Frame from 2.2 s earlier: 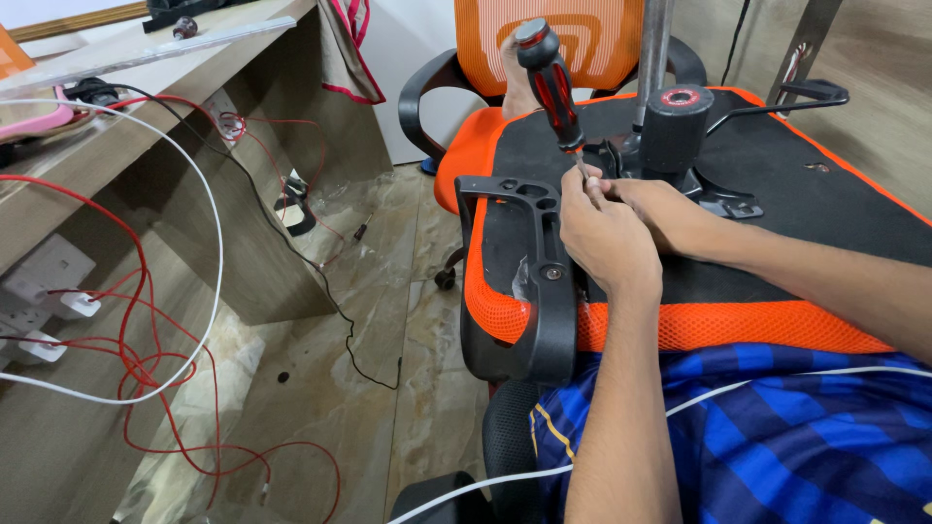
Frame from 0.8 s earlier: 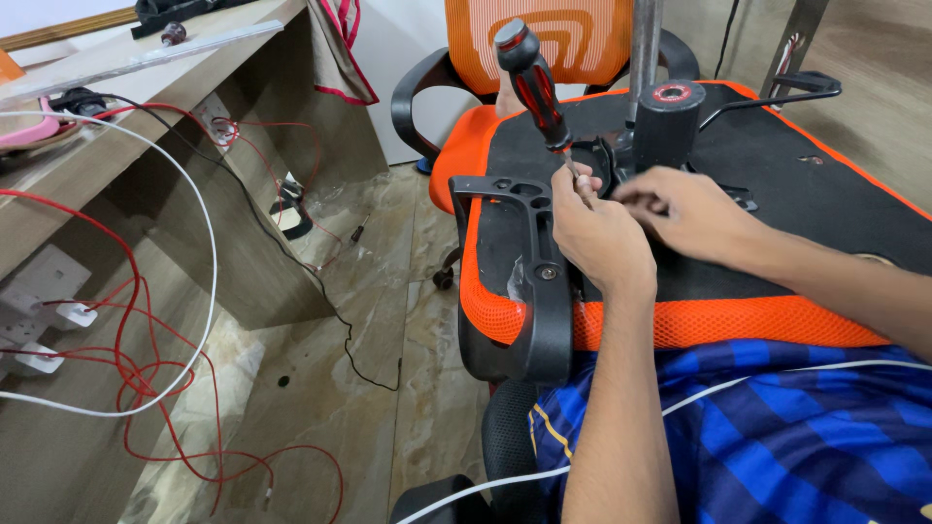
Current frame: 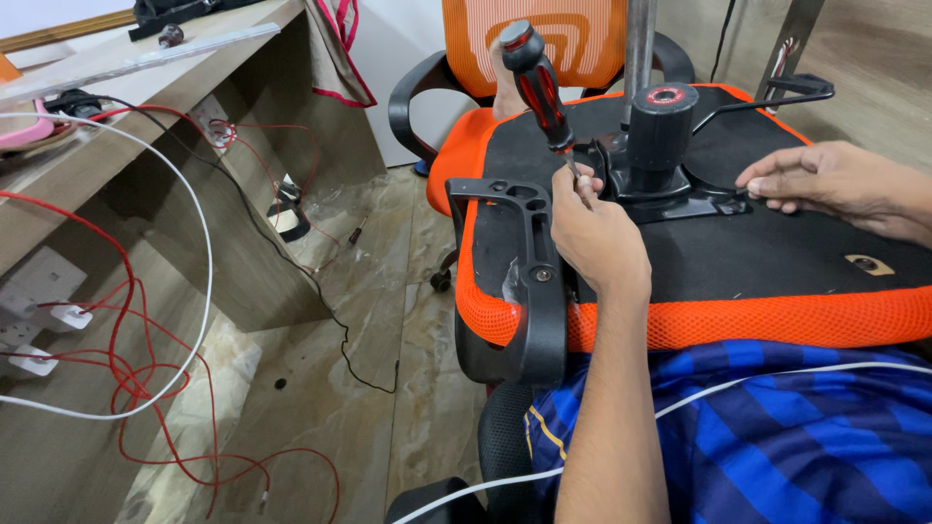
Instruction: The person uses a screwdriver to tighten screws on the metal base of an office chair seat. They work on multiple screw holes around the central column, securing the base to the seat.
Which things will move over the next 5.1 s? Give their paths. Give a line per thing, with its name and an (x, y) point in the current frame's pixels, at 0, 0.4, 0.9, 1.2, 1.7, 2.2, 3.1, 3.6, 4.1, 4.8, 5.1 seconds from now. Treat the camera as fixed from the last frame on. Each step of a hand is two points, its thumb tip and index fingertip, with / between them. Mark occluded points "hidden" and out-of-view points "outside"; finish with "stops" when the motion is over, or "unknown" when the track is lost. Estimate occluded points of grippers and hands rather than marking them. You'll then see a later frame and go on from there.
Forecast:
red and black screwdriver: (556, 130) (556, 129) (558, 129) (559, 129) (559, 129) (556, 130) (563, 129) (562, 132) (562, 129) (553, 131) (537, 132)
small metal screw: (741, 191) (741, 200) (731, 205) (723, 205) (726, 205) (729, 205) stops
right hand: (757, 182)/(741, 186) (750, 187)/(741, 197) (739, 196)/(737, 190) (729, 200)/(749, 196) (736, 199)/(737, 197) (718, 207)/(747, 191) (740, 194)/(732, 182) (749, 196)/(733, 191) (742, 200)/(733, 201) (746, 198)/(731, 194) (747, 193)/(733, 187)

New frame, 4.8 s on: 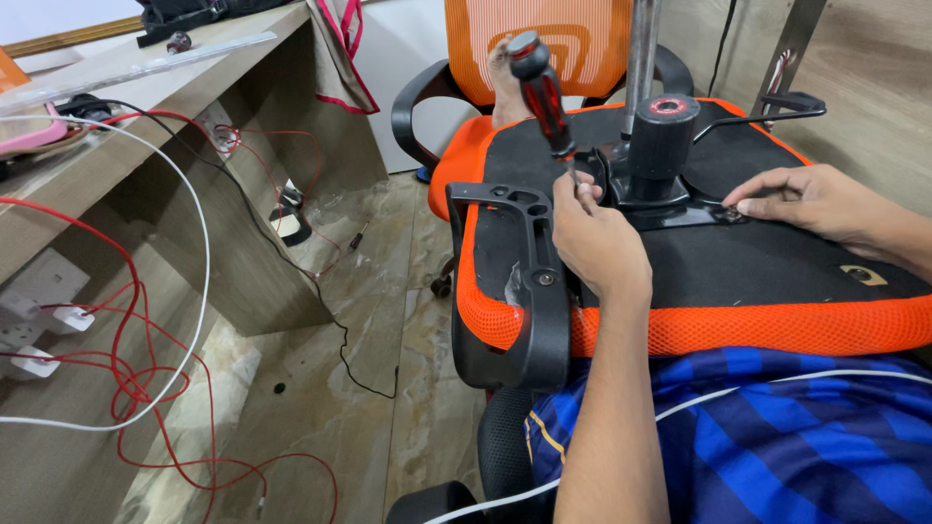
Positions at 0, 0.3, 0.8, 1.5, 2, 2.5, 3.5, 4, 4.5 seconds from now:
red and black screwdriver: (558, 137) (542, 138) (739, 109) (796, 104) (789, 99) (784, 101) (792, 99) (775, 100) (785, 101)
left hand: (584, 188)/(592, 180) (579, 189)/(588, 182) (722, 183)/(722, 167) (708, 212)/(720, 184) (734, 215)/(736, 190) (735, 199)/(738, 192) (733, 210)/(740, 189) stops
right hand: (747, 206)/(732, 203) (748, 202)/(734, 195) (792, 137)/(760, 100) (805, 87)/(799, 72) (793, 84)/(793, 67) (787, 91)/(792, 60) (794, 82)/(808, 54) (771, 93)/(796, 70) (789, 91)/(805, 60)

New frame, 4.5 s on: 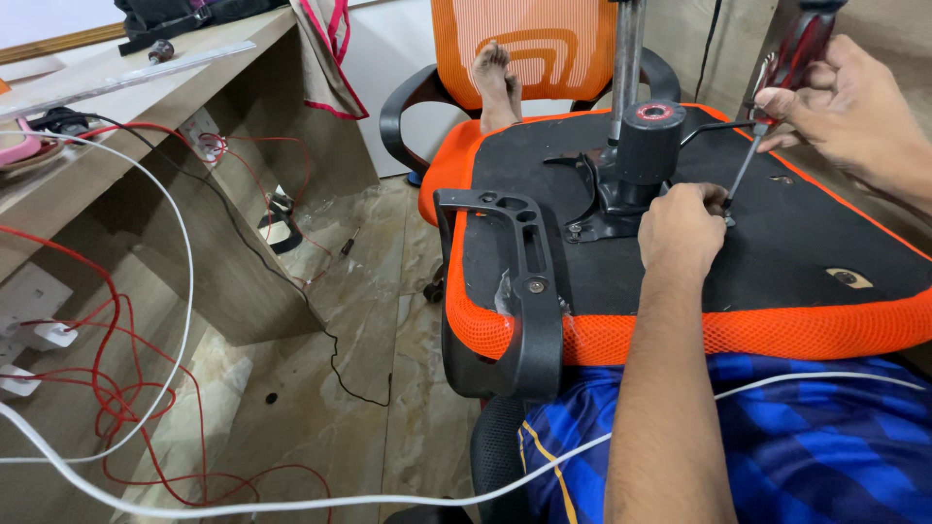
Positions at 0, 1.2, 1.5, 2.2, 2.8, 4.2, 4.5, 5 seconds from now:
red and black screwdriver: (769, 106) (766, 114) (773, 109) (766, 112) (768, 107) (779, 112) (779, 111) (785, 116)
left hand: (716, 218)/(724, 196) (729, 209)/(724, 206) (729, 208)/(723, 205) (728, 205)/(722, 201) (726, 202)/(723, 201) (725, 205)/(721, 202) (722, 205)/(721, 205) (731, 200)/(729, 197)
right hand: (772, 97)/(787, 66) (766, 104)/(781, 53) (770, 102)/(784, 55) (764, 99)/(780, 51) (767, 93)/(777, 50) (786, 94)/(777, 111) (782, 93)/(774, 112) (755, 98)/(744, 111)

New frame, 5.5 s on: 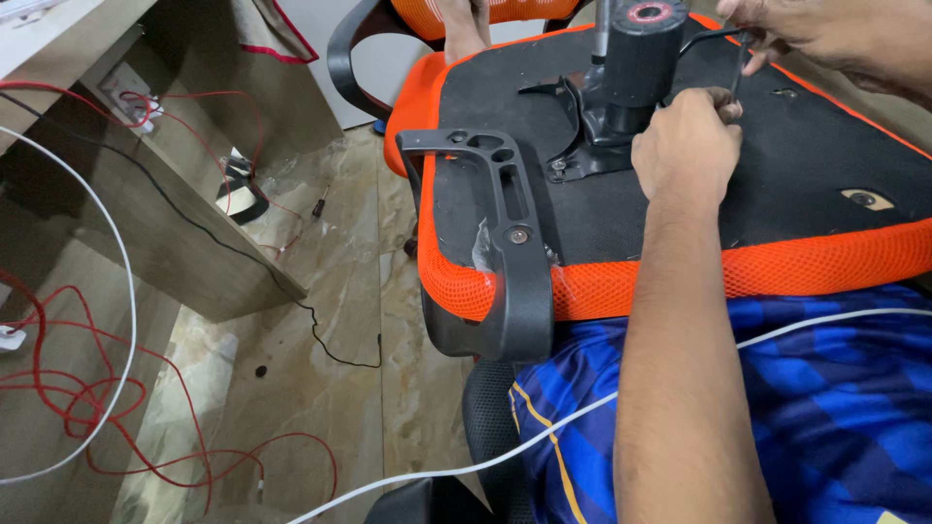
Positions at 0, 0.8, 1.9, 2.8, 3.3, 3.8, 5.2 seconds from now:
red and black screwdriver: (748, 20) (738, 14) (724, 27) (721, 30) (731, 25) (742, 20) (761, 8)
left hand: (733, 116)/(731, 107) (737, 109)/(730, 103) (738, 116)/(732, 113) (737, 118)/(729, 112) (735, 122)/(732, 109) (738, 118)/(735, 109) (753, 111)/(739, 106)
right hand: outside outside/(724, 4) (696, 39)/(673, 57) (703, 37)/(679, 63) (723, 21)/(694, 56) (759, 13)/(721, 54) outside/(723, 48)

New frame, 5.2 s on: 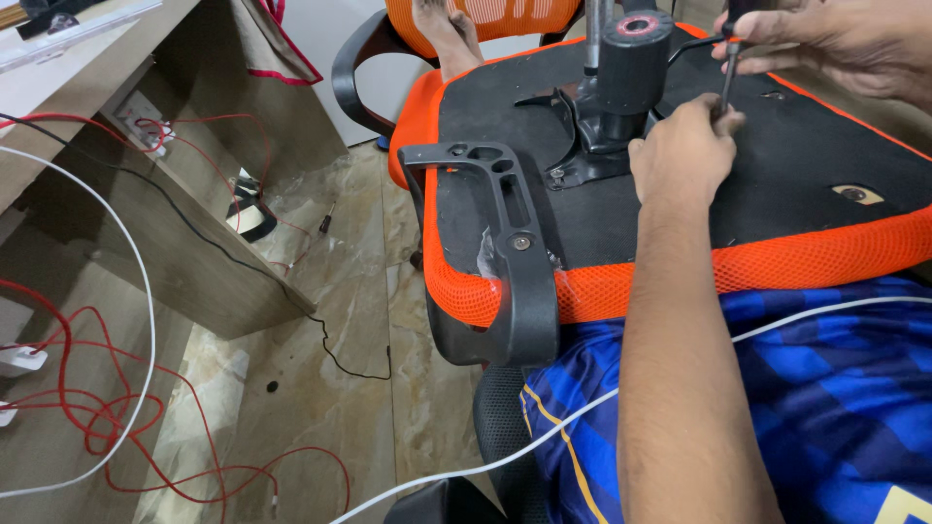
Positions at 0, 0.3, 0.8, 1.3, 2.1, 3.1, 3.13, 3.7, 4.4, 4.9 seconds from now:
left hand: (737, 118)/(723, 113) (721, 131)/(724, 127) (729, 131)/(727, 122) (733, 121)/(723, 115) (728, 135)/(723, 120) (731, 120)/(722, 115) (730, 122)/(724, 119) (726, 120)/(721, 109) (728, 138)/(727, 132) (719, 128)/(718, 120)
right hand: (742, 6)/(704, 59) (740, 4)/(701, 63) (730, 13)/(696, 73) (638, 141)/(692, 143) (644, 149)/(701, 145) (707, 47)/(707, 30) (710, 47)/(708, 29) (744, 30)/(715, 19) (750, 23)/(716, 12) (731, 49)/(701, 31)

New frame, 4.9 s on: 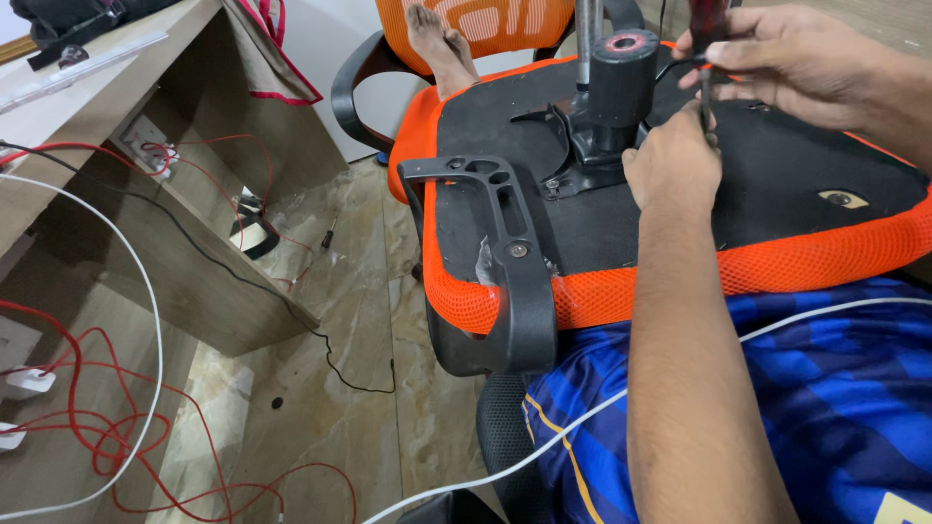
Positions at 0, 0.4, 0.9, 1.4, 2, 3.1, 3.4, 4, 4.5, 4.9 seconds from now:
red and black screwdriver: (706, 45) (707, 59) (702, 55) (732, 43) (721, 48) (722, 41) (740, 40) stops
right hand: (713, 63)/(685, 47) (697, 74)/(678, 47) (711, 61)/(691, 48) (719, 54)/(698, 43) (727, 37)/(703, 27) (734, 26)/(718, 19) (731, 28)/(718, 23) (737, 17)/(730, 13) (641, 119)/(640, 120) (660, 154)/(672, 147)

